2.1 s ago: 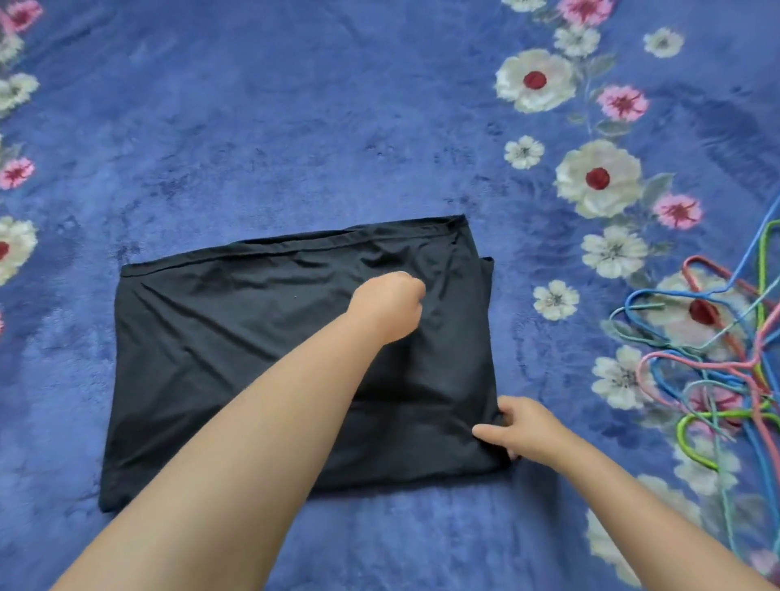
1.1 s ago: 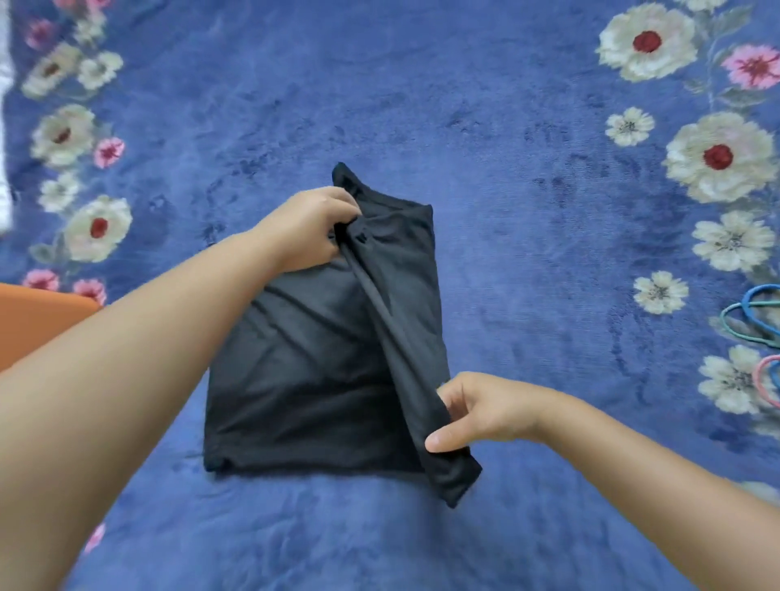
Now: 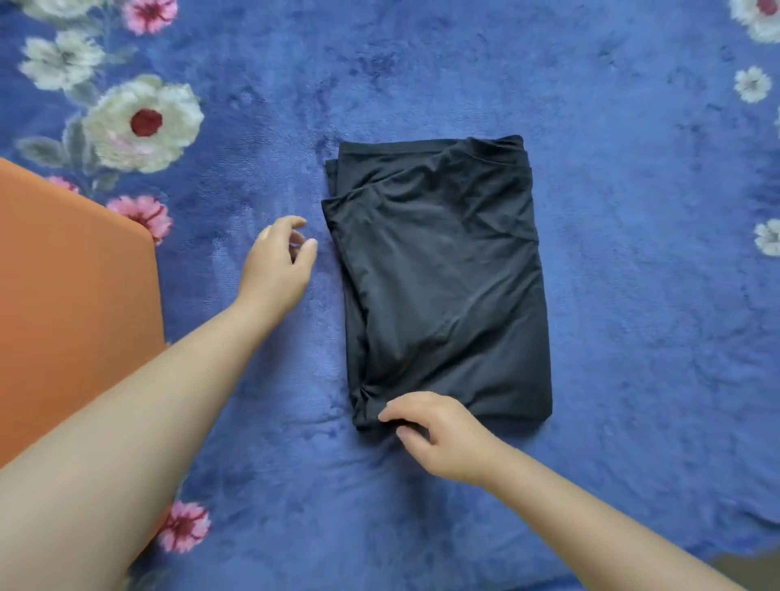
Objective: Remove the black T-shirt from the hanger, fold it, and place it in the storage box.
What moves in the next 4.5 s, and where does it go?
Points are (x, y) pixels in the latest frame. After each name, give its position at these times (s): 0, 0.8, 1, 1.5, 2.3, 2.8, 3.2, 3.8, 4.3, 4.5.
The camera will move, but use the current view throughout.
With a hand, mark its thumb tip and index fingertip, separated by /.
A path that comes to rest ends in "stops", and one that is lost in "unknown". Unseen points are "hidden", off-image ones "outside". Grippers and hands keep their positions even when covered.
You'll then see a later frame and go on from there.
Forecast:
plain black T-shirt: (441, 283) (441, 285) (442, 281) (442, 281) (441, 288) (443, 285) (449, 275) (445, 200) (437, 207) (432, 214)
left hand: (306, 239)/(304, 218) (344, 340)/(347, 346) (356, 366)/(356, 385) (374, 405)/(374, 412) (371, 377)/(401, 360) (363, 323)/(410, 322) (367, 341)/(427, 313) (365, 192)/(368, 177) (430, 201)/(411, 170) (401, 196)/(366, 157)
right hand: (397, 423)/(376, 412) (544, 411)/(519, 413) (529, 407)/(516, 409) (533, 423)/(517, 414) (577, 362)/(514, 345) (531, 306)/(477, 314) (545, 307)/(489, 294) (532, 193)/(522, 196) (460, 188)/(450, 166) (475, 176)/(482, 144)

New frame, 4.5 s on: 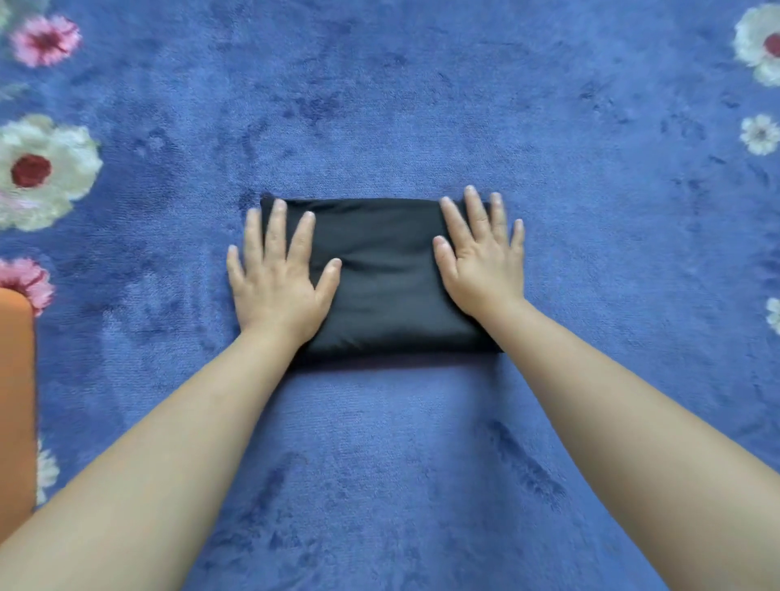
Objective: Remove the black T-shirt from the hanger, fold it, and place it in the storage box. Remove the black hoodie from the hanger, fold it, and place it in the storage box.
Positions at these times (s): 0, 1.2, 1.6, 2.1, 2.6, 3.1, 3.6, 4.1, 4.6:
plain black T-shirt: (381, 278) (153, 446) hidden outside outside outside outside hidden hidden
left hand: (340, 260)/(304, 210) outside unknown
right hand: (432, 236)/(443, 196) (334, 378)/(306, 373) unknown

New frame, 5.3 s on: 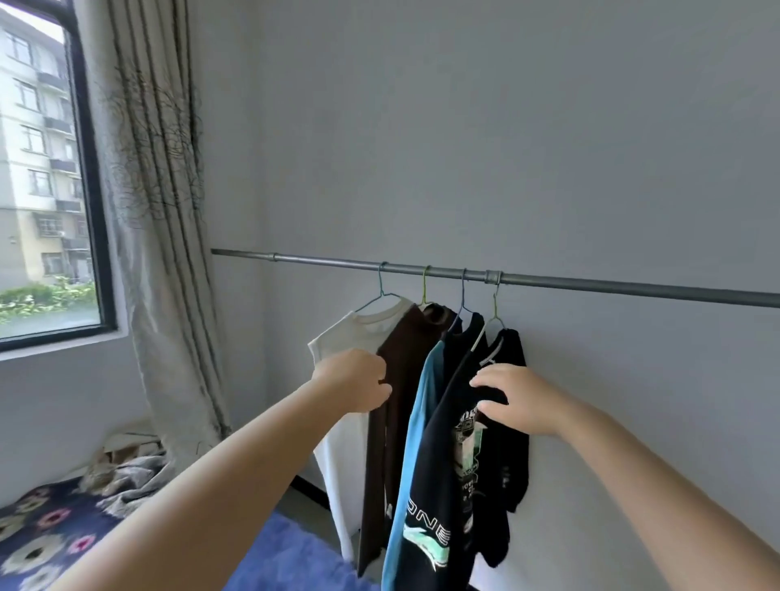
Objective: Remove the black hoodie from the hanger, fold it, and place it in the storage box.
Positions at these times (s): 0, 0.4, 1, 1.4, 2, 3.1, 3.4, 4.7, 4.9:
black graphic sweatshirt: (469, 463) (469, 463) (471, 417) (468, 407) (426, 399) (131, 560) (163, 523) outside outside
light green hanger: (494, 323) (494, 323) (496, 315) (502, 299) (494, 276) (290, 327) (323, 324) (315, 344) (319, 396)
left hand: (385, 376)/(378, 372) (470, 340)/(459, 339) (468, 362)/(461, 354) (460, 347)/(456, 350) (441, 309)/(428, 326) (192, 348)/(153, 358) (165, 353)/(139, 367) (40, 410)/(29, 424) (62, 450)/(74, 469)
right hand: (472, 400)/(460, 376) (521, 342)/(509, 332) (489, 313)/(487, 321) (485, 287)/(498, 303) (454, 271)/(469, 284) (234, 355)/(206, 330) (242, 343)/(251, 346) (301, 336)/(298, 344) (276, 386)/(282, 399)

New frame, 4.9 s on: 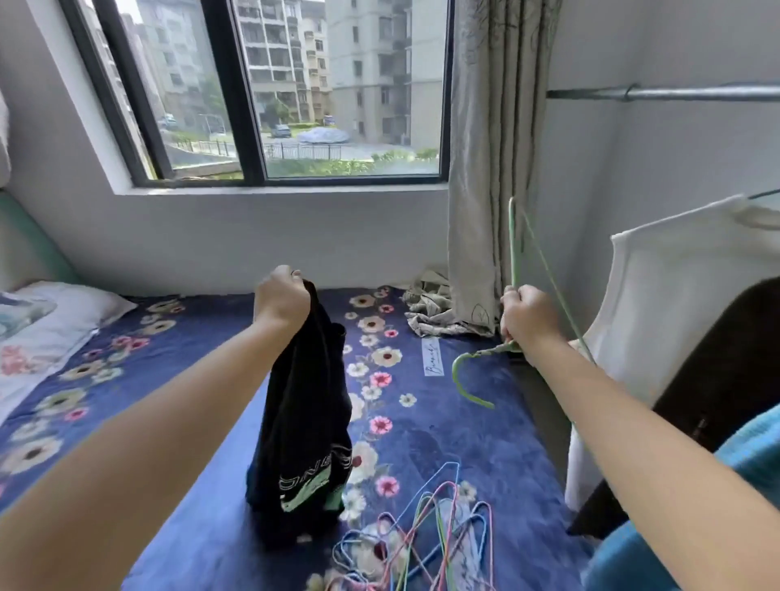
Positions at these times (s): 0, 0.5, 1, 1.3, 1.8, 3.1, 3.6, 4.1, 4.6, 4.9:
black graphic sweatshirt: (305, 420) (353, 483) (345, 438) (304, 398) (257, 377) outside outside (46, 587) (128, 585) (140, 555)
light green hanger: (518, 329) (469, 571) outside stops
left hand: (289, 265)/(297, 285) (329, 416)/(327, 434) (355, 352)/(352, 363) (221, 263)/(233, 274) (108, 267)/(61, 247) outside outside (16, 462)/outside (96, 496)/(92, 501) (91, 474)/(89, 476)
right hand: (512, 283)/(510, 303) (456, 528)/(462, 535) (401, 459)/(402, 433) (411, 351)/(407, 359) (330, 156)/(348, 163) outside (88, 477)/(108, 470) (195, 439)/(204, 442) (240, 477)/(244, 481) (249, 452)/(252, 460)

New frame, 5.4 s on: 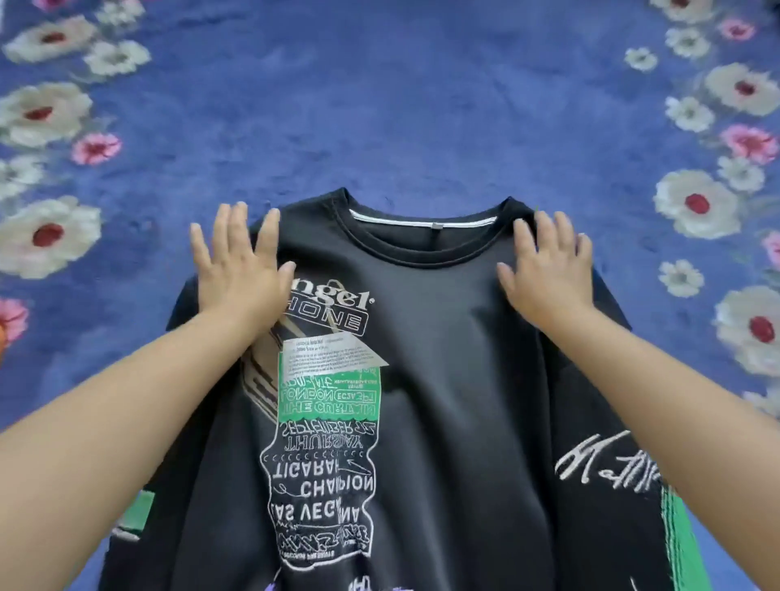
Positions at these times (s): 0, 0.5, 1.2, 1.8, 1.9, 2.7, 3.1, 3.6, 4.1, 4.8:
black graphic sweatshirt: (408, 426) (410, 451) (413, 516) (405, 566) (402, 583) outside outside (421, 580) (426, 532) (474, 570)
left hand: (286, 260)/(264, 207) (350, 373)/(340, 322) outside outside outside outside outside outside outside (542, 511)/(524, 469)
right hand: (505, 259)/(529, 218) (502, 339)/(518, 301) outside outside outside outside outside outside outside outside

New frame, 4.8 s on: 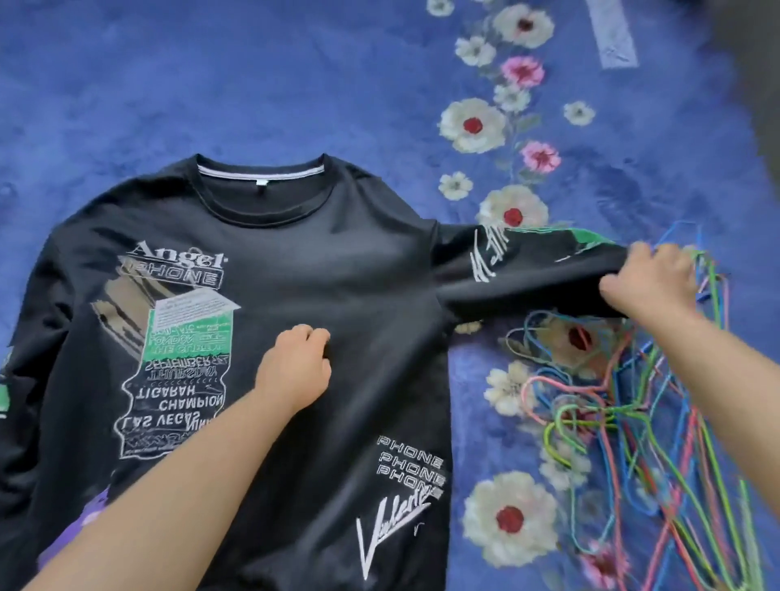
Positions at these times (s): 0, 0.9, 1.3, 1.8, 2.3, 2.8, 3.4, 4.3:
black graphic sweatshirt: (262, 390) (273, 344) (287, 350) (268, 342) (272, 351) (266, 338) (259, 346) (265, 341)
left hand: (323, 353)/(322, 333) (320, 306)/(314, 277) (328, 291)/(322, 263) (261, 322)/(252, 305) (243, 296)/(201, 273) (212, 217)/(196, 209) (157, 296)/(122, 273) (169, 263)/(166, 239)
right hand: (621, 278)/(641, 262) (438, 203)/(456, 196) (581, 276)/(591, 265) (470, 101)/(476, 113) (399, 324)/(394, 272) (407, 284)/(388, 268) (413, 229)/(411, 207) (364, 309)/(366, 263)

